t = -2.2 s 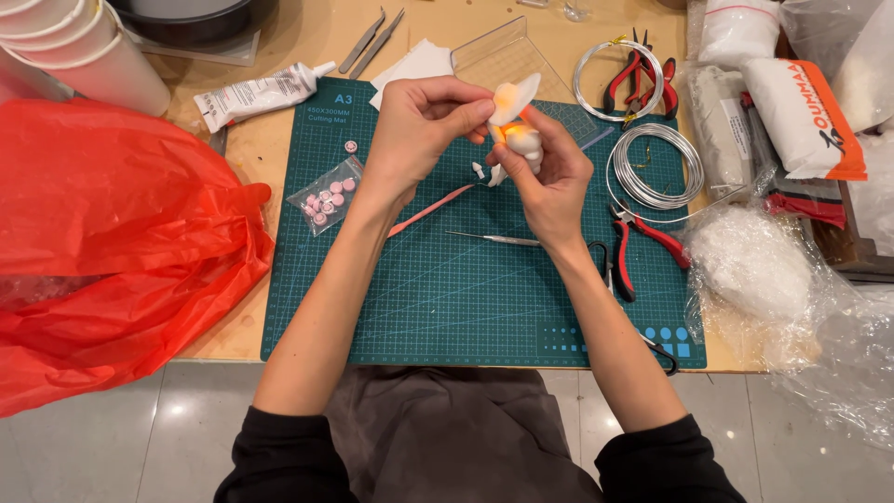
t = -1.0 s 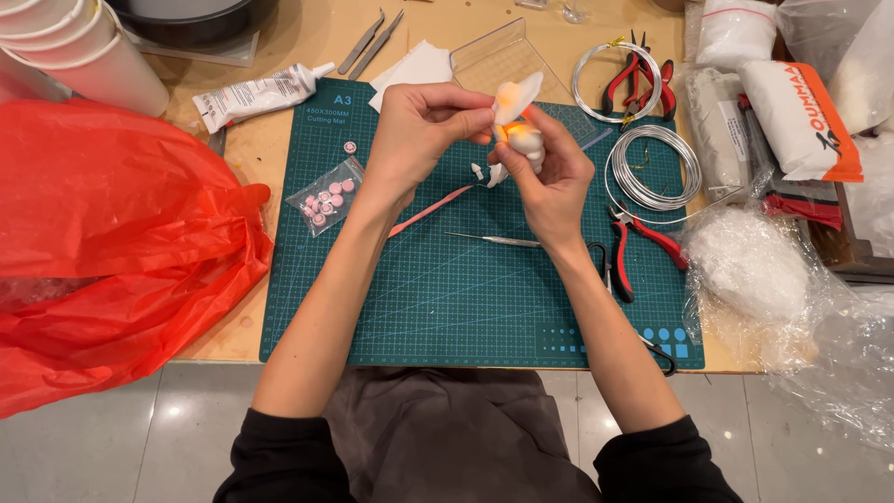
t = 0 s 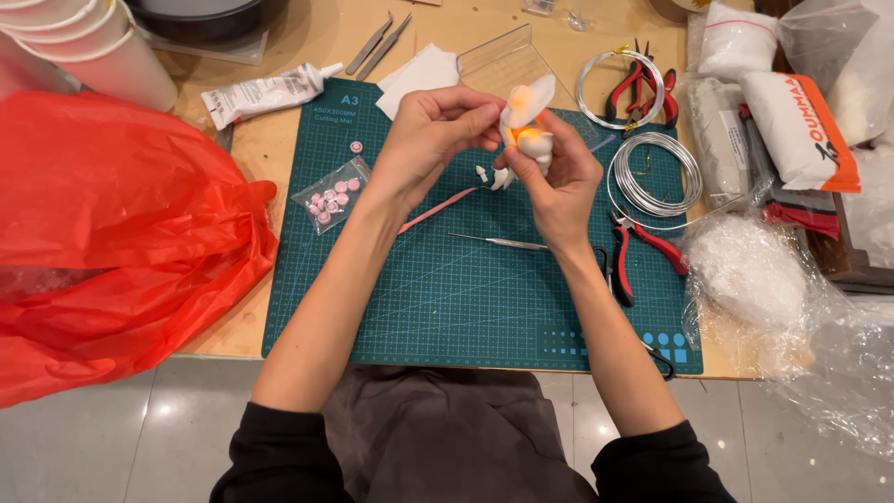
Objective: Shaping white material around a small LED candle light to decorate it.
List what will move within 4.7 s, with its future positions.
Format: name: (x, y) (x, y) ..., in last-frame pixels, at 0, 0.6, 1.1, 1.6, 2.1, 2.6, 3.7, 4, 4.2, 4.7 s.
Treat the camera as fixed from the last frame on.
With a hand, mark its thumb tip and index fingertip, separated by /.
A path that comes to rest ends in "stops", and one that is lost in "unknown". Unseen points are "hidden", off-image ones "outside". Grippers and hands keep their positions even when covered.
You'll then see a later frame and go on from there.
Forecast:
white clay figure with LED candle light: (528, 133) (542, 128) (540, 129) (540, 132) (542, 129) (540, 130) (543, 132) (540, 131) (540, 132) (560, 125)
left hand: (491, 109)/(503, 104) (518, 124)/(520, 95) (515, 124)/(516, 97) (518, 123)/(518, 102) (520, 127)/(518, 100) (519, 123)/(517, 106) (518, 123)/(519, 96) (517, 123)/(517, 98) (517, 123)/(515, 95) (504, 107)/(518, 79)
right hand: (511, 154)/(532, 107) (521, 146)/(546, 100) (523, 149)/(549, 112) (524, 151)/(552, 111) (526, 149)/(555, 109) (524, 149)/(550, 111) (524, 148)/(557, 111) (524, 150)/(553, 113) (523, 151)/(553, 112) (544, 142)/(571, 96)

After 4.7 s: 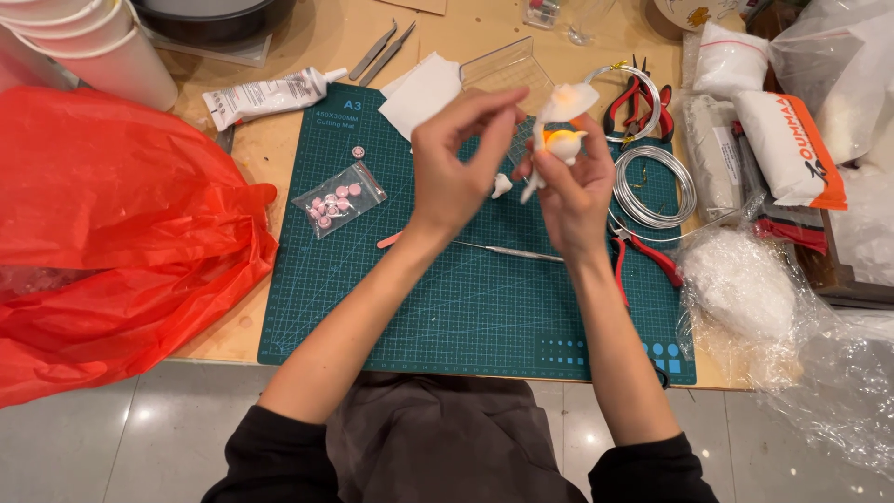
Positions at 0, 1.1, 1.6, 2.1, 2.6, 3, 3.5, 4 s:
white clay figure with LED candle light: (560, 137) (561, 161) (563, 160) (568, 150) (569, 135) (561, 138) (525, 131) (528, 122)
left hand: (509, 118)/(523, 91) (546, 156)/(558, 130) (546, 152)/(560, 125) (541, 138)/(551, 91) (537, 136)/(539, 126) (527, 141)/(531, 132) (504, 124)/(506, 122) (510, 135)/(511, 124)
right hand: (545, 152)/(571, 109) (558, 199)/(542, 167) (559, 195)/(544, 162) (560, 187)/(547, 145) (549, 154)/(576, 111) (537, 160)/(564, 115) (525, 158)/(533, 102) (534, 142)/(530, 114)

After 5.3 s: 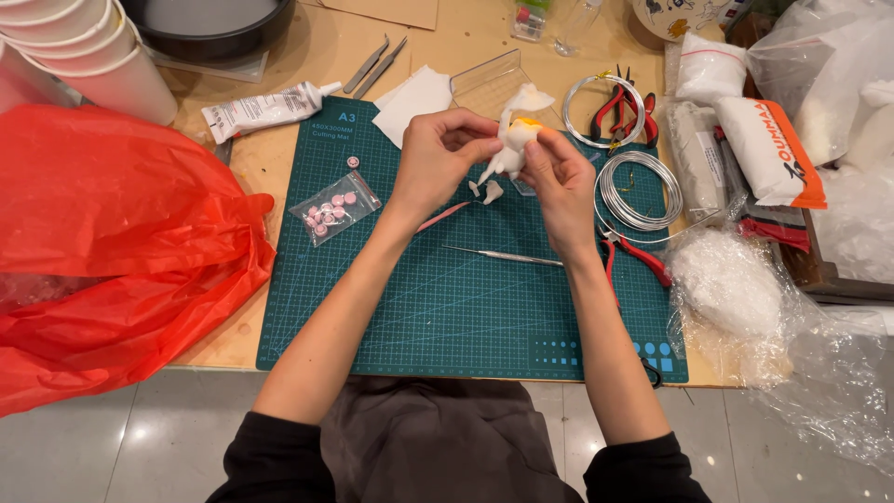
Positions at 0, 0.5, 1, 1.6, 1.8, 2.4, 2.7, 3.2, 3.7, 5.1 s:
white clay figure with LED candle light: (520, 133) (527, 130) (530, 132) (513, 132) (493, 127) (465, 117) (479, 117) (489, 115) (494, 114) (488, 123)
left hand: (496, 142)/(498, 129) (505, 155)/(510, 127) (503, 157)/(513, 128) (490, 152)/(490, 135) (469, 143)/(472, 128) (447, 135)/(449, 120) (447, 152)/(456, 122) (448, 145)/(456, 126) (455, 147)/(449, 143) (468, 139)/(465, 132)
right hand: (531, 146)/(519, 128) (542, 144)/(523, 127) (543, 145)/(521, 130) (513, 156)/(509, 125) (495, 157)/(486, 123) (466, 142)/(457, 113) (478, 141)/(473, 106) (486, 137)/(485, 102) (495, 135)/(495, 100) (486, 149)/(484, 111)

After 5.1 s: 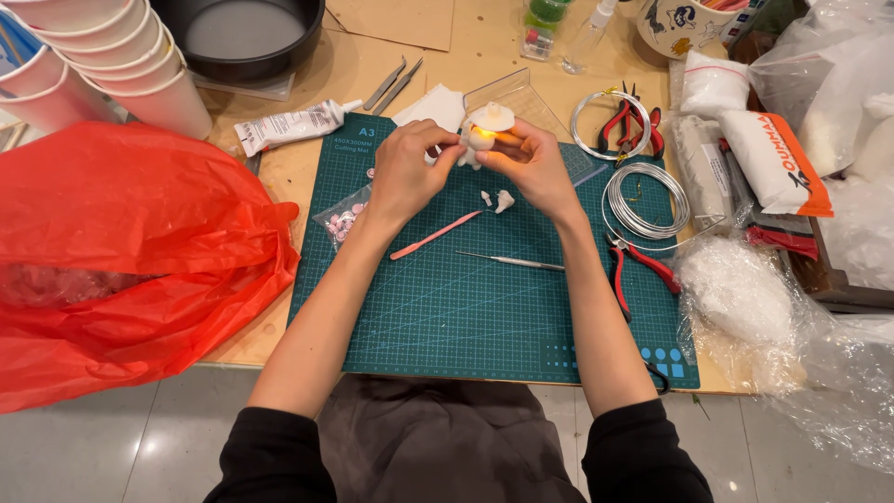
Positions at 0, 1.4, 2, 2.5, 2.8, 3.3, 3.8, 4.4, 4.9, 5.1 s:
white clay figure with LED candle light: (482, 133) (466, 143) (469, 140) (476, 136) (478, 136) (476, 134) (476, 128) stops
left hand: (462, 148)/(459, 142) (468, 146)/(473, 107) (450, 126)/(457, 97) (458, 144)/(454, 134) (459, 141)/(456, 131) (456, 144)/(457, 123) (460, 145)/(456, 130) (462, 139)/(462, 130) stops
right hand: (481, 158)/(478, 123) (469, 164)/(472, 131) (474, 160)/(478, 123) (478, 155)/(486, 118) (478, 155)/(485, 122) (474, 154)/(480, 127) (485, 142)/(478, 124) (481, 133)/(471, 124) stops

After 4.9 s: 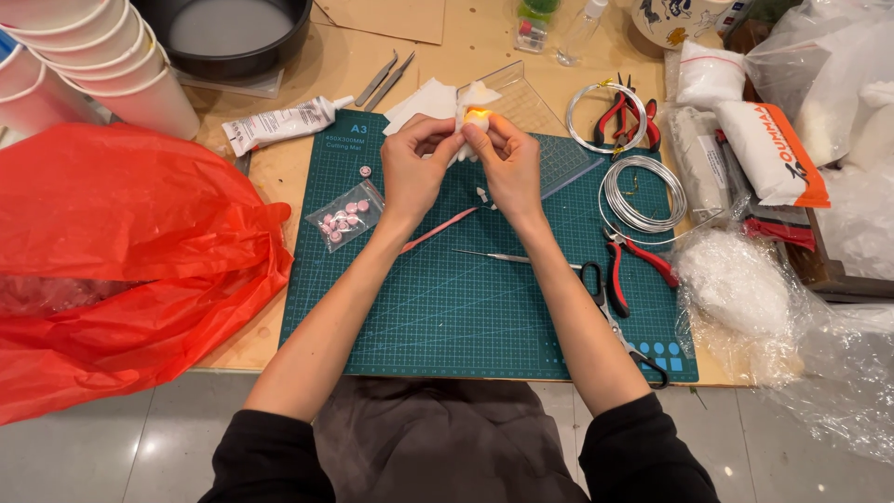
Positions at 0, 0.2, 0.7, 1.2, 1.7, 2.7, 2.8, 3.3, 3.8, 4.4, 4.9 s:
white clay figure with LED candle light: (475, 116) (474, 116) (459, 117) (462, 119) (457, 115) (478, 135) (480, 137) (482, 136) (475, 139) (456, 151) (459, 148)
left hand: (462, 134)/(460, 123) (461, 133)/(460, 119) (448, 123)/(452, 113) (453, 126)/(456, 119) (450, 123)/(450, 115) (455, 161)/(463, 131) (456, 165)/(467, 135) (454, 166)/(467, 137) (450, 131)/(452, 109) (468, 164)/(469, 104) (460, 150)/(471, 104)
right hand: (467, 128)/(463, 113) (471, 126)/(466, 109) (489, 122)/(466, 111) (486, 127)/(467, 117) (472, 140)/(464, 110) (469, 163)/(469, 135) (469, 167)/(468, 142) (473, 168)/(470, 142) (467, 167)/(466, 140) (453, 184)/(452, 166) (458, 176)/(451, 149)

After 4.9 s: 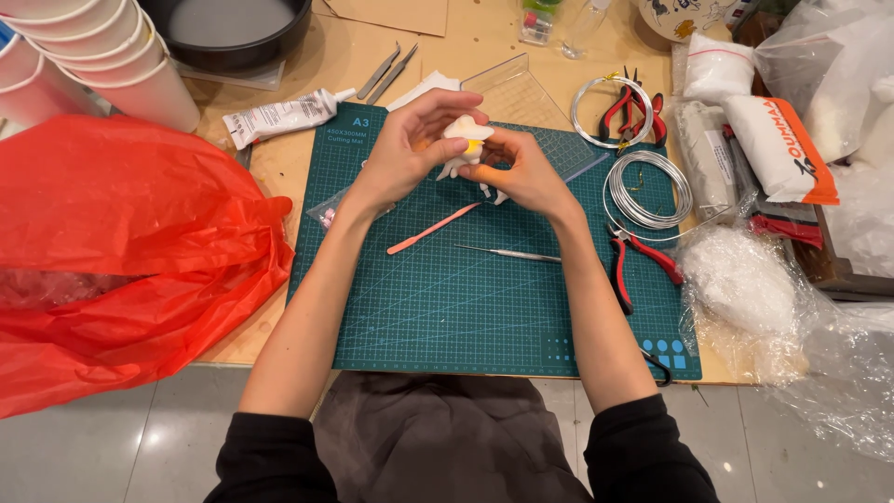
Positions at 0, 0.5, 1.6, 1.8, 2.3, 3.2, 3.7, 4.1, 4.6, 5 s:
left hand: (467, 146)/(479, 99) (468, 144)/(481, 101) (464, 143)/(473, 95) (465, 143)/(473, 95) (467, 142)/(472, 96) (452, 118)/(471, 93) (460, 134)/(468, 115) (458, 133)/(464, 117) (457, 132)/(463, 118) (453, 127)/(459, 111)
right hand: (463, 172)/(456, 144) (465, 173)/(459, 143) (465, 171)/(458, 147) (465, 172)/(459, 146) (466, 172)/(460, 143) (469, 169)/(464, 145) (471, 167)/(466, 138) (471, 165)/(465, 138) (469, 168)/(464, 138) (473, 160)/(466, 127)

